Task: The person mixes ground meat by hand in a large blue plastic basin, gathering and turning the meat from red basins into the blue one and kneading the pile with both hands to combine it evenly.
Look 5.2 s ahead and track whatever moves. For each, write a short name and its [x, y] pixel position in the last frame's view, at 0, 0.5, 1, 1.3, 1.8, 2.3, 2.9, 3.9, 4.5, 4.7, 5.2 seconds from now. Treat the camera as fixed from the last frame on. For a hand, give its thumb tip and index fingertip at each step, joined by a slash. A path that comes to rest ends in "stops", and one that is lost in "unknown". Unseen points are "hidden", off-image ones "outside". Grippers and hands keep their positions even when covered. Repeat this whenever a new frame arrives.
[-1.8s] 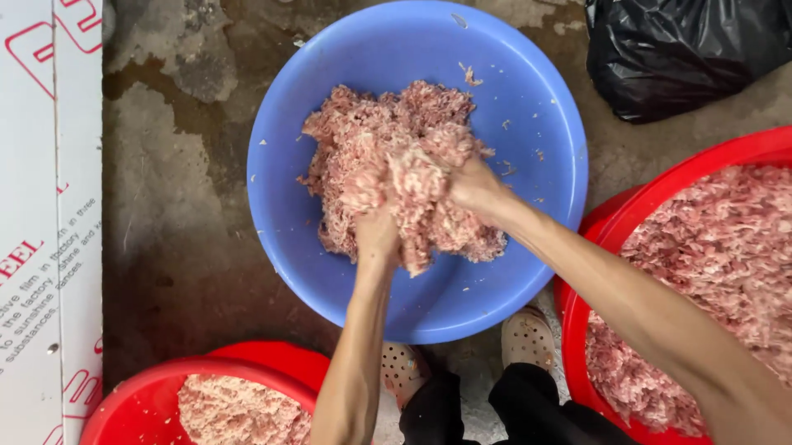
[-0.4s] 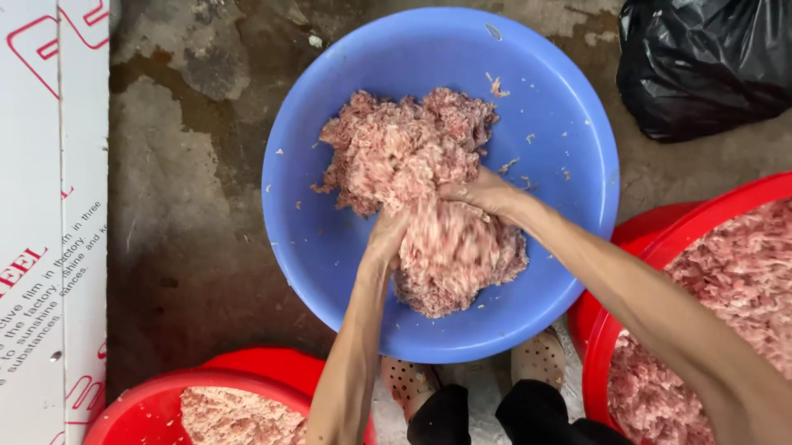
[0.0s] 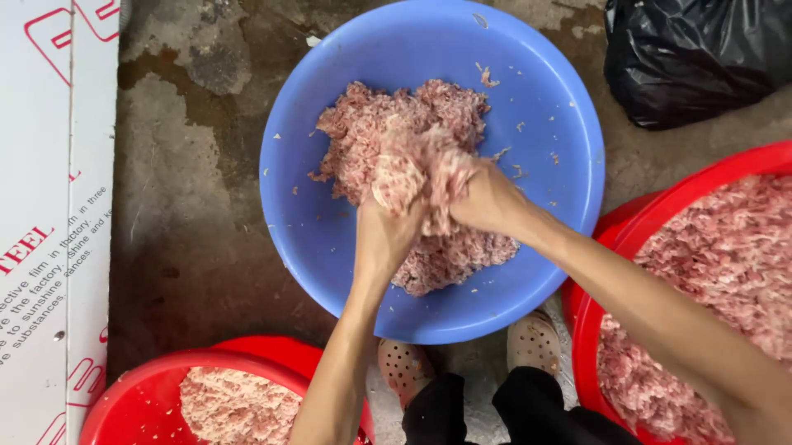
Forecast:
pile of pink ground meat: [415, 179] [423, 179] [421, 173] [418, 167] [416, 163] [438, 191] [429, 213] [419, 174] [428, 183] [416, 177] [431, 180]
left hand: [425, 194]/[422, 178] [436, 239]/[390, 225] [443, 213]/[433, 189] [425, 199]/[422, 184] [401, 232]/[390, 185] [401, 118]/[372, 106] [432, 309]/[431, 269] [423, 252]/[438, 224] [420, 202]/[388, 203] [417, 205]/[404, 189] [420, 249]/[421, 217]
right hand: [444, 187]/[441, 189] [464, 212]/[494, 178] [450, 191]/[460, 172] [458, 177]/[461, 166] [484, 190]/[489, 162] [457, 127]/[475, 113] [489, 288]/[471, 229] [488, 254]/[484, 244] [444, 183]/[478, 162] [433, 179]/[446, 174] [486, 258]/[473, 222]

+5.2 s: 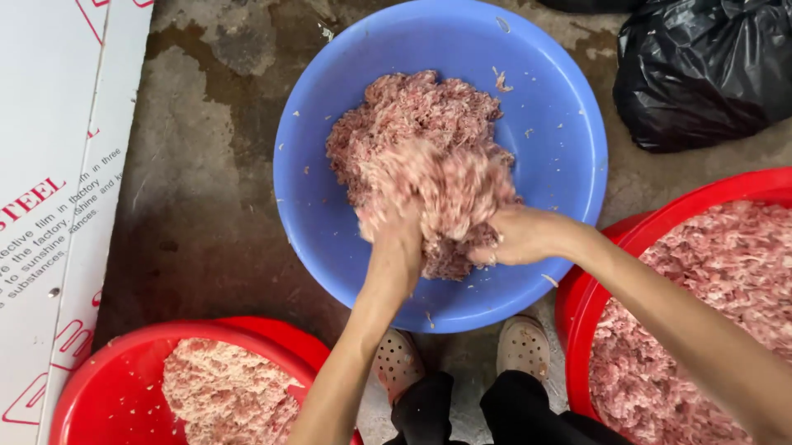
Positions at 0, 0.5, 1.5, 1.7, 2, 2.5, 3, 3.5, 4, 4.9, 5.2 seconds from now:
pile of pink ground meat: [423, 171] [406, 150] [411, 161] [416, 166] [415, 180] [416, 154] [403, 141] [414, 147] [419, 176] [413, 159] [414, 161]
left hand: [411, 236]/[413, 205] [428, 236]/[444, 201] [381, 181]/[337, 176] [404, 174]/[370, 172] [413, 196]/[409, 198] [417, 250]/[410, 226] [356, 180]/[363, 161] [354, 148]/[338, 114] [373, 125]/[365, 122] [379, 164]/[391, 151] [348, 181]/[332, 174]
right hand: [473, 245]/[461, 212] [519, 252]/[529, 254] [455, 172]/[483, 126] [444, 164]/[462, 149] [444, 197]/[441, 194] [477, 248]/[460, 175] [489, 155]/[469, 137] [465, 94]/[487, 66] [426, 135]/[433, 113] [468, 155]/[446, 140] [483, 199]/[480, 183]

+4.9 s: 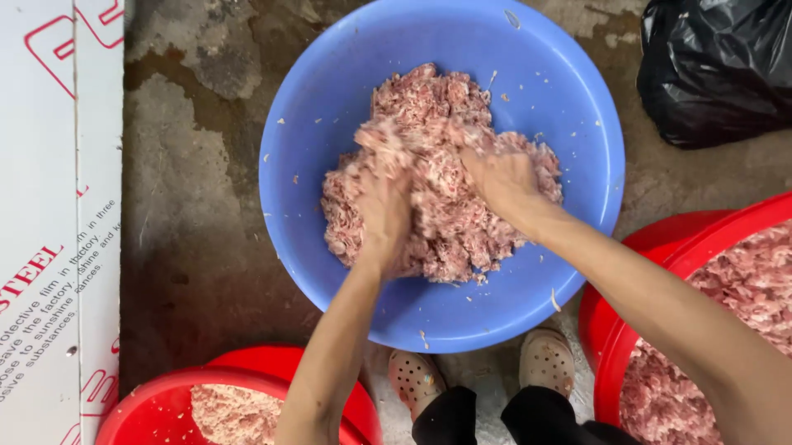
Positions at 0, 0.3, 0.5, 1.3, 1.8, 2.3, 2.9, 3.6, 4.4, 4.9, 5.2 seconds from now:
pile of pink ground meat: [433, 179] [433, 183] [428, 191] [425, 185] [433, 175] [431, 182] [435, 176] [429, 170] [434, 179] [436, 214] [445, 216]
left hand: [397, 185]/[409, 171] [365, 203]/[348, 196] [391, 257]/[360, 257] [407, 180]/[401, 187] [447, 277]/[409, 239] [470, 215]/[466, 197] [390, 193]/[348, 160] [423, 203]/[420, 181] [415, 160]/[377, 125] [448, 241]/[432, 207] [442, 183]/[424, 167]
right hand: [493, 174]/[468, 158] [507, 226]/[505, 206] [490, 215]/[505, 165] [455, 174]/[455, 171] [487, 236]/[510, 171] [455, 210]/[459, 182] [481, 171]/[517, 129] [448, 177]/[448, 150] [465, 128]/[493, 103] [463, 204]/[478, 209] [481, 190]/[498, 144]

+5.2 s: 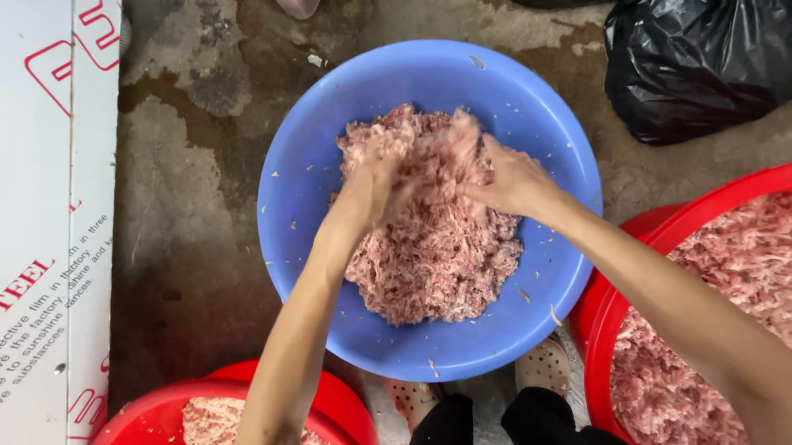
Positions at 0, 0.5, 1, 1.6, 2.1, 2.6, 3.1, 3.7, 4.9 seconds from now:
pile of pink ground meat: [427, 216] [438, 226] [423, 240] [424, 230] [410, 218] [414, 213] [416, 205] [403, 216] [412, 227]
left hand: [420, 185]/[404, 171] [444, 161]/[412, 145] [396, 278]/[387, 278] [424, 250]/[424, 253] [416, 227]/[414, 214] [413, 306]/[401, 316] [443, 250]/[445, 242] [361, 274]/[358, 252] [397, 310]/[391, 301]
right hand: [460, 191]/[475, 147] [441, 181]/[467, 158] [471, 250]/[498, 214] [444, 233]/[457, 187] [439, 274]/[444, 254] [466, 213]/[496, 196] [449, 244]/[459, 209] [451, 208]/[442, 160] [490, 305]/[466, 268]

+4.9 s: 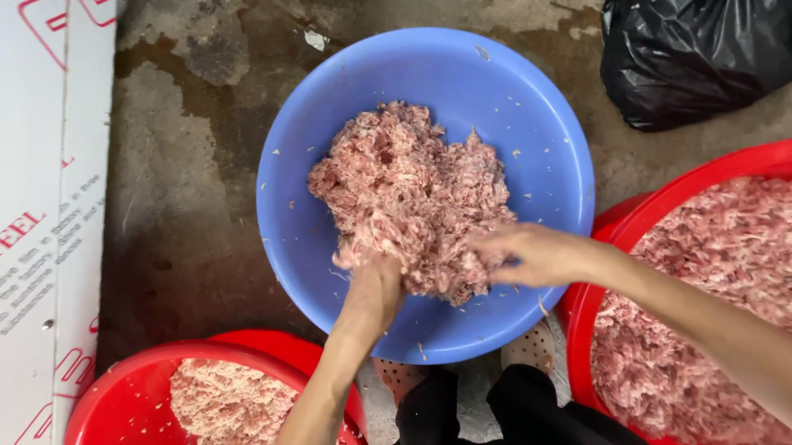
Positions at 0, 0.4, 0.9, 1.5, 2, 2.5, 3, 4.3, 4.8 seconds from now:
pile of pink ground meat: [415, 200] [421, 189] [436, 203] [424, 197] [429, 197] [416, 186] [405, 189] [429, 211] [428, 208]
left hand: [398, 280]/[392, 272] [375, 181]/[346, 171] [446, 161]/[428, 153] [423, 260]/[390, 241] [419, 218]/[423, 229] [384, 235]/[371, 231] [356, 189]/[328, 169] [381, 215]/[383, 211] [358, 241]/[366, 225]
right hand: [488, 275]/[465, 241] [463, 180]/[502, 162] [448, 163]/[464, 167] [465, 196]/[485, 171] [446, 196]/[458, 205] [458, 231]/[479, 219] [456, 218]/[467, 174] [473, 188]/[442, 177] [526, 196]/[473, 175]

